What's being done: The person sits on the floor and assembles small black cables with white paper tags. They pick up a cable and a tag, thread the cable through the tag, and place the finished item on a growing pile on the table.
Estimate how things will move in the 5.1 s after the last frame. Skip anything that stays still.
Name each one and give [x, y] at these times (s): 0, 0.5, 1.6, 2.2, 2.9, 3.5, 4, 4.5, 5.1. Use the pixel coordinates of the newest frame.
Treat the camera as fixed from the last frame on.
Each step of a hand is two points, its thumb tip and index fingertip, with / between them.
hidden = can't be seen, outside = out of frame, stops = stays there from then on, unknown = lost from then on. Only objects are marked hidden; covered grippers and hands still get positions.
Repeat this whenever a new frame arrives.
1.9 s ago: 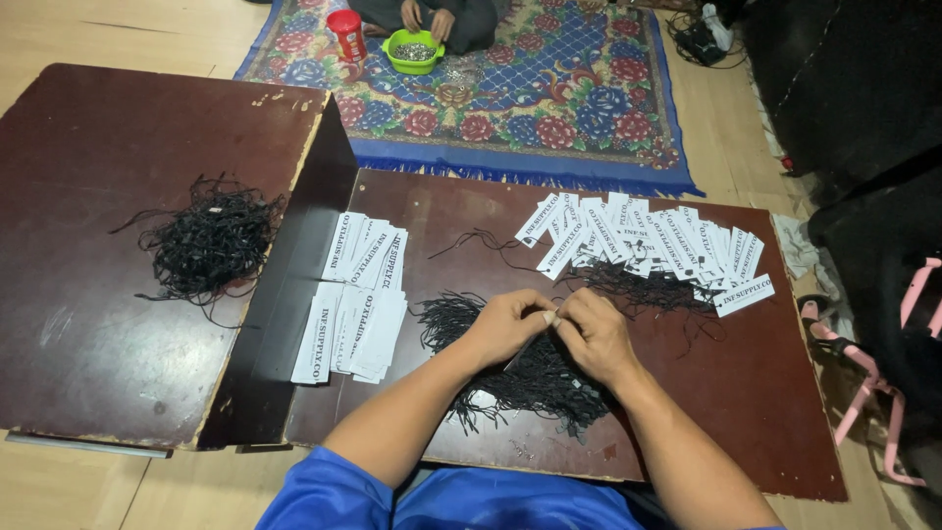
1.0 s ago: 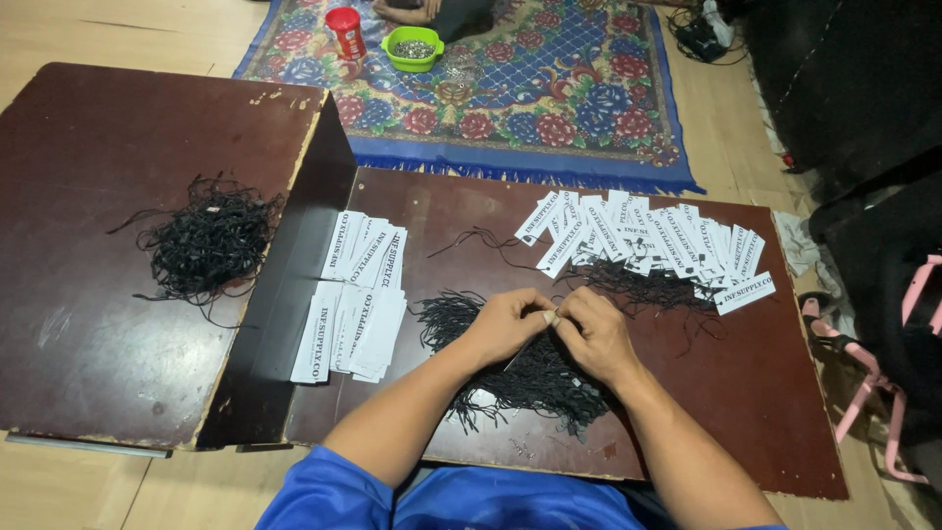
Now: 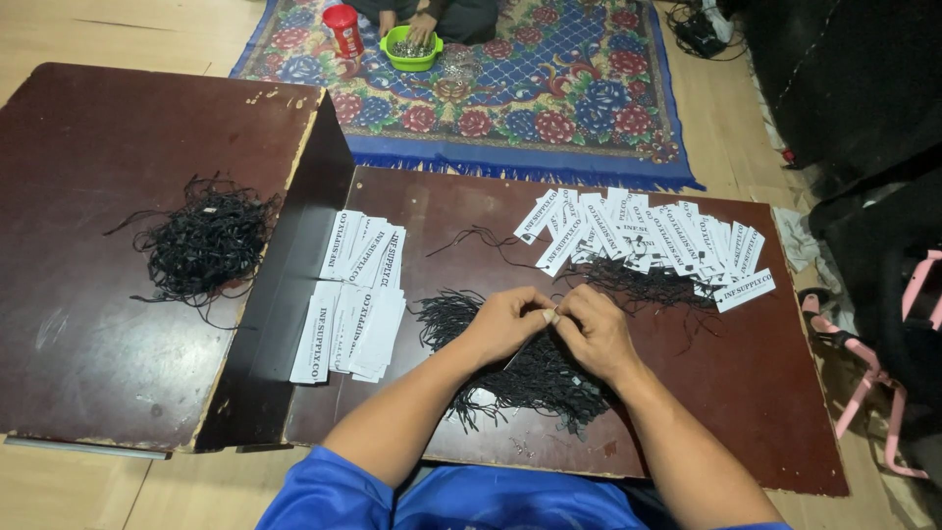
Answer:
white paper tag: [525, 343] [525, 344] [526, 349] [534, 353] [544, 354] [531, 347] [544, 292] [565, 269] [564, 269]
left hand: [549, 316]/[554, 310] [549, 317]/[553, 311] [544, 311]/[543, 311] [541, 310]/[539, 319] [541, 304]/[542, 314] [528, 291]/[533, 299] [523, 287]/[525, 290] [528, 283]/[530, 289] [538, 309]/[537, 303]
right hand: [553, 314]/[559, 319] [553, 314]/[559, 319] [549, 321]/[555, 324] [548, 320]/[553, 322] [548, 322]/[540, 307] [556, 322]/[554, 316] [561, 310]/[561, 314] [575, 297]/[577, 301] [572, 299]/[574, 302]

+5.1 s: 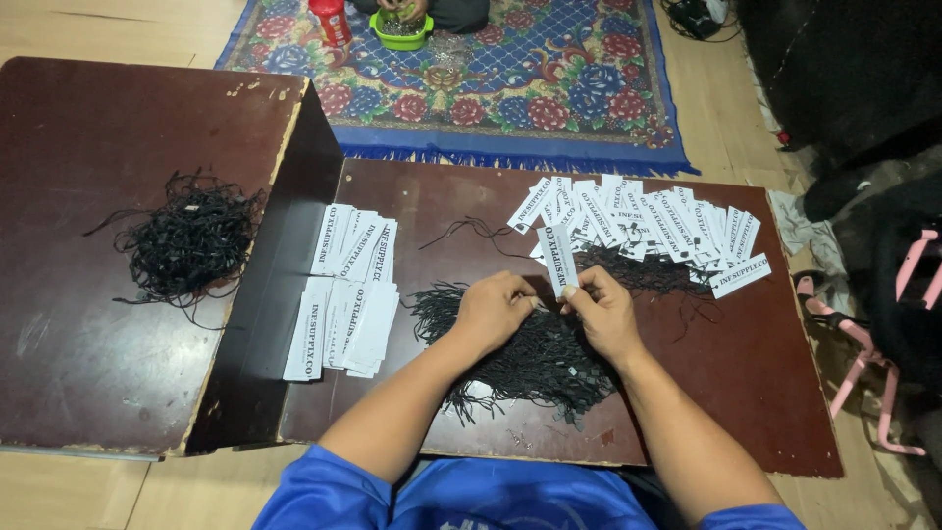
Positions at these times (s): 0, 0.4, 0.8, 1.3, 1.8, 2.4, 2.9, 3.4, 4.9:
white paper tag: [559, 259] [569, 254] [580, 249] [577, 248] [577, 246] [586, 239] [588, 240] [608, 231] [737, 213]
thin black cord: [555, 305] [559, 304] [564, 302] [563, 300] [565, 300] [576, 296] [578, 297] [594, 289] [676, 275]
thin black cord: hidden hidden hidden hidden hidden [540, 295] [546, 293] [554, 289] [559, 291]
left hand: [533, 300]/[532, 293] [521, 292]/[515, 298] [524, 289]/[513, 295] [526, 277]/[525, 287] [529, 280]/[525, 289] [520, 272]/[520, 282] [531, 290]/[529, 296] stops
right hand: [567, 289]/[570, 292] [577, 284]/[576, 285] [585, 279]/[584, 283] [583, 279]/[583, 280] [583, 280]/[582, 281] [592, 272]/[590, 276] [592, 271]/[590, 277] [608, 266]/[607, 269] [707, 246]/[714, 246]

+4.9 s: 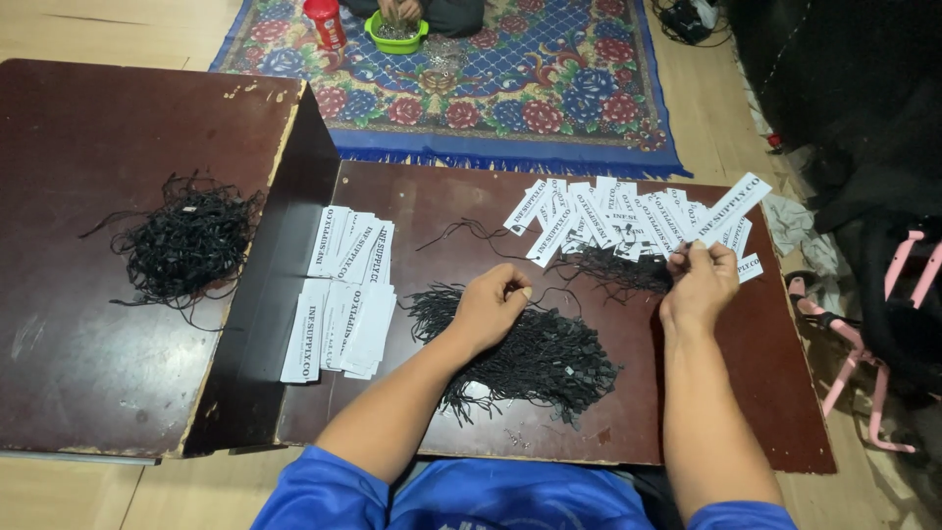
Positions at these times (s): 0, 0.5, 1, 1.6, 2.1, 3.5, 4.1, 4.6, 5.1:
white paper tag: [729, 212] [696, 224] stops
left hand: [527, 293]/[525, 289] [525, 291]/[524, 288] [508, 282]/[508, 275] [511, 285]/[508, 281] [526, 296]/[523, 292] [540, 313]/[540, 310] [531, 299]/[532, 295] stops
right hand: [700, 246]/[707, 245] [695, 248]/[722, 242] [569, 288]/[562, 282] [565, 310]/[567, 306] [566, 316]/[574, 314] [568, 288]/[569, 286] [582, 278]/[574, 273] [541, 314]/[544, 307] [566, 288]/[563, 294]

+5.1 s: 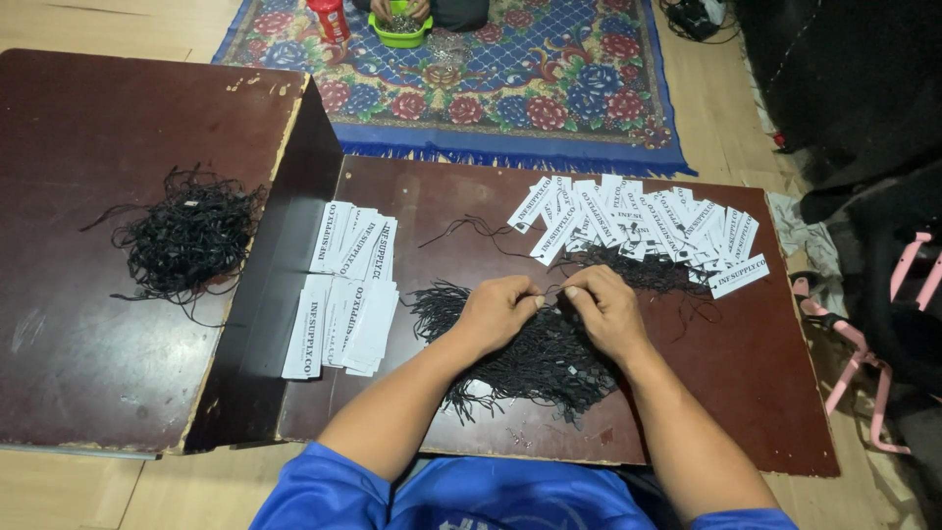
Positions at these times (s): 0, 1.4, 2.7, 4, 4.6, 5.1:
thin black cord: [555, 289] [555, 288] [559, 287] [543, 303] stops
left hand: [541, 302]/[540, 297] [541, 300]/[540, 300] [532, 287]/[527, 292] [539, 305]/[534, 307] [540, 306]/[539, 311] [468, 255]/[455, 244]
right hand: [570, 287]/[567, 293] [572, 289]/[564, 293] [587, 276]/[579, 281] [545, 311]/[541, 300] [545, 310]/[544, 312] [551, 303]/[548, 305]

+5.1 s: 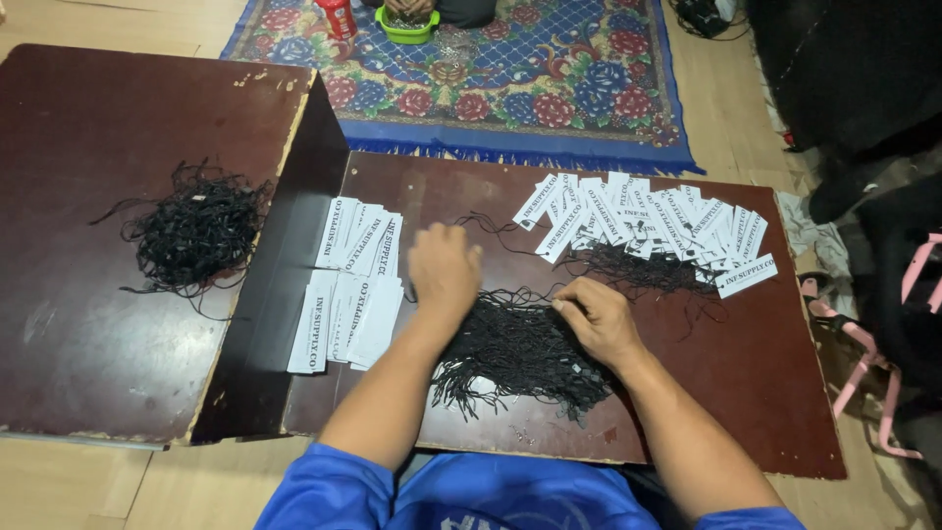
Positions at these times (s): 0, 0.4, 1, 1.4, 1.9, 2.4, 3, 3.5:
thin black cord: [549, 302] [550, 299] [551, 299] [552, 297] [549, 296] [556, 297] [558, 296] [567, 291]
white paper tag: hidden hidden [366, 218] [369, 210] [442, 228] [547, 283] [559, 289] [563, 289]
left hand: [475, 251]/[462, 240] [379, 238]/[359, 232] [363, 224]/[357, 228] [359, 213]/[357, 215] [433, 225]/[431, 224] [530, 295]/[547, 272] [550, 304]/[565, 282] [555, 309]/[571, 287]
right hand: [557, 300]/[555, 302] [557, 298]/[555, 301] [558, 299]/[557, 300] [558, 297]/[557, 299] [560, 297]/[558, 298] [561, 297]/[560, 299] [564, 295]/[565, 300] [575, 287]/[571, 292]

